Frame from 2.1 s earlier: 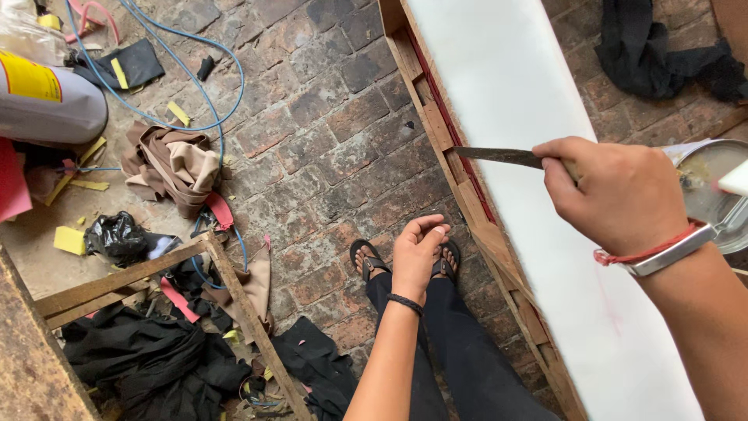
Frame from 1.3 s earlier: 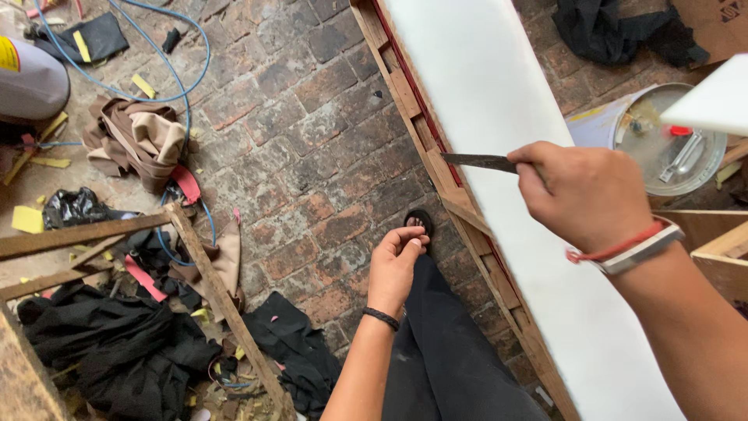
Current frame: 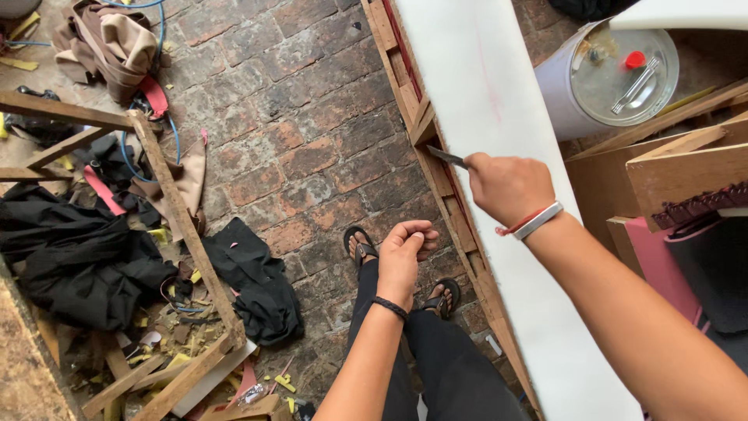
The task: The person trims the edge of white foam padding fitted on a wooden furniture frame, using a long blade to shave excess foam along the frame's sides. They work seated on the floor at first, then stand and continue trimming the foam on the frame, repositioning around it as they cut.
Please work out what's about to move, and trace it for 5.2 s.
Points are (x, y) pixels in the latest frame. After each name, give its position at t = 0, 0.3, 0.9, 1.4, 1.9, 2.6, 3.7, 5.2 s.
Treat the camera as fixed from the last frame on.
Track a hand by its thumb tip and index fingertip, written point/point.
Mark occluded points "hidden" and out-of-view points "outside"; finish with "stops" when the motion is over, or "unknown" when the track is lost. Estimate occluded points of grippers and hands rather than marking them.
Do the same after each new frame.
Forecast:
long flat metal blade: (453, 159) (464, 163) (489, 213) (488, 232) (485, 294) (495, 320) (544, 383) (457, 362)
left hand: (418, 233)/(427, 225) (423, 251)/(433, 244) (414, 270)/(423, 264) (434, 289)/(444, 283) (451, 315)/(461, 306) (439, 362)/(446, 351) (437, 399)/(442, 389) outside/(369, 408)
right hand: (481, 165)/(479, 164) (492, 175)/(489, 166) (509, 217)/(507, 208) (519, 248)/(513, 240) (511, 287)/(510, 287) (520, 317)/(518, 311) (569, 402)/(565, 391) (519, 386)/(501, 361)

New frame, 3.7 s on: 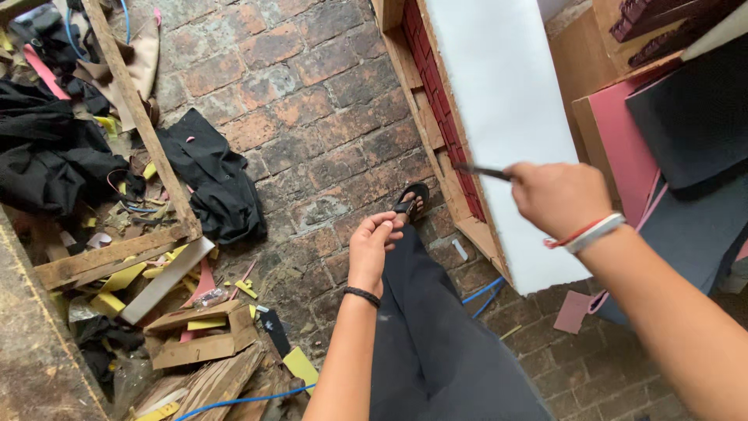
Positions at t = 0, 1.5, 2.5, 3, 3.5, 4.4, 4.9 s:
long flat metal blade: (493, 173) (391, 75) outside outside outside outside outside
left hand: (387, 222)/(394, 215) (283, 133)/(293, 122) outside outside outside outside outside
right hand: (516, 183)/(514, 181) (454, 82)/(439, 80) outside outside outside outside outside

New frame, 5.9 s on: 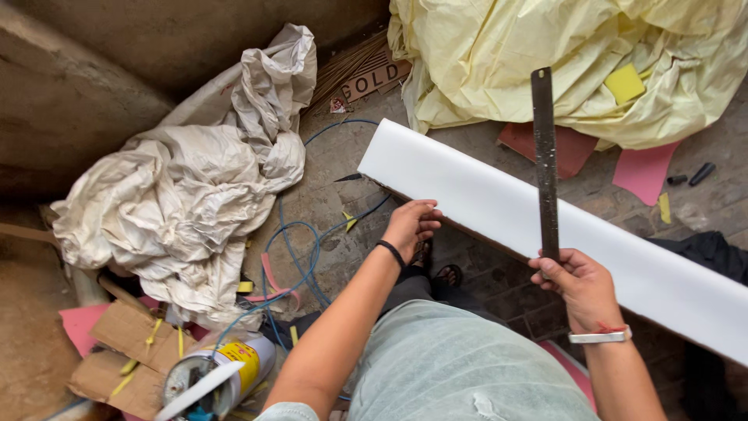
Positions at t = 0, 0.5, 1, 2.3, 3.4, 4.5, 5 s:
long flat metal blade: (546, 170) (477, 130) (418, 101) (464, 144) outside outside outside
left hand: (428, 206)/(436, 202) (364, 174)/(363, 167) (374, 161)/(365, 147) (391, 177)/(391, 153) (560, 326)/(572, 309) (728, 356)/(731, 351) outside
right hand: (545, 263)/(542, 258) (479, 213)/(478, 210) (411, 183)/(412, 182) (424, 222)/(423, 220) outside outside outside

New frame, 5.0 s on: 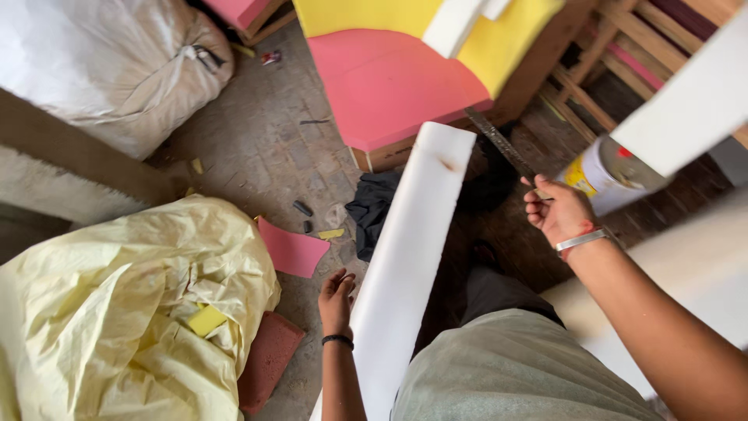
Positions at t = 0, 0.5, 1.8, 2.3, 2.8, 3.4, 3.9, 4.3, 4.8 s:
long flat metal blade: (506, 150) (516, 76) (438, 144) (423, 151) (442, 153) (443, 145) (430, 145) (418, 144) (401, 123)
left hand: (349, 278)/(347, 268) (412, 189)/(409, 186) (421, 140)/(399, 144) (420, 140)/(399, 143) (429, 142)/(407, 146) (435, 145)/(414, 148) (416, 139)/(395, 142) (418, 142)/(398, 145) (431, 146)/(408, 147)
right hand: (538, 178)/(527, 182) (525, 115)/(524, 121) (474, 149)/(481, 153) (460, 155)/(467, 160) (466, 159)/(468, 162) (463, 153)/(461, 157) (455, 150)/(455, 154) (454, 144)/(458, 150) (435, 129)/(440, 136)

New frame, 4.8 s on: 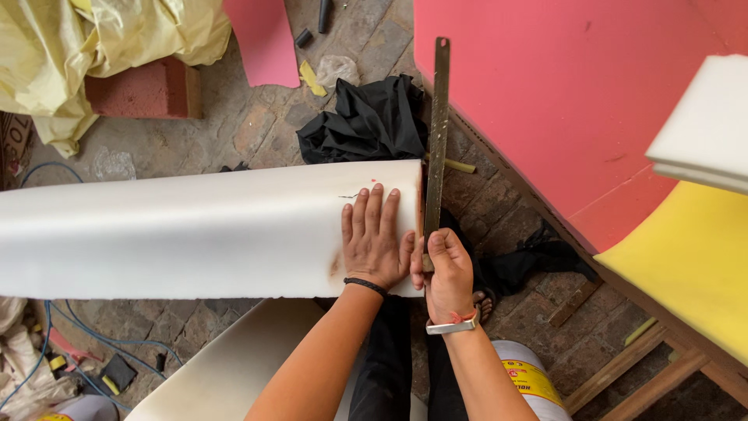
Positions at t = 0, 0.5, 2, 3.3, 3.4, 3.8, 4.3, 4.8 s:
long flat metal blade: (436, 154) (444, 151) (433, 137) outside outside outside outside outside
left hand: (410, 232)/(391, 190) (420, 226)/(400, 187) (343, 158)/(347, 180) outside outside outside outside outside
right hand: (439, 234)/(428, 246) (443, 223)/(434, 234) (421, 216)/(422, 227) (92, 289)/(110, 295) (31, 319)/(47, 322) outside outside outside

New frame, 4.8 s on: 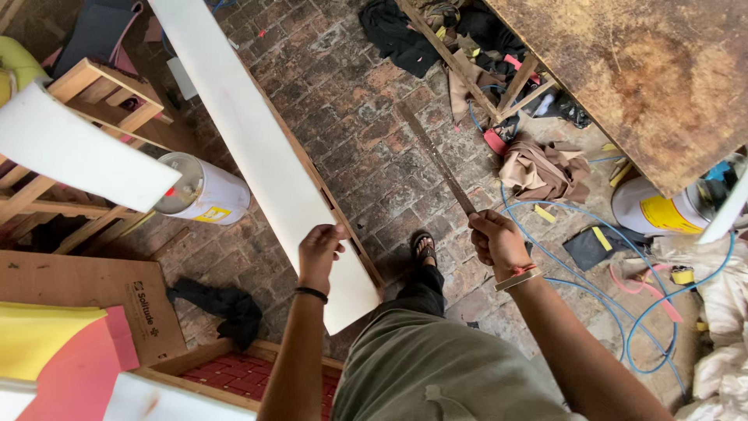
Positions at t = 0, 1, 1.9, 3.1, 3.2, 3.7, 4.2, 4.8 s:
long flat metal blade: (441, 166) outside outside outside stops
left hand: (341, 224)/(342, 234) (342, 91)/(345, 89) (269, 23)/(264, 18) outside outside outside outside outside
right hand: (473, 216)/(476, 227) outside outside outside outside outside outside outside

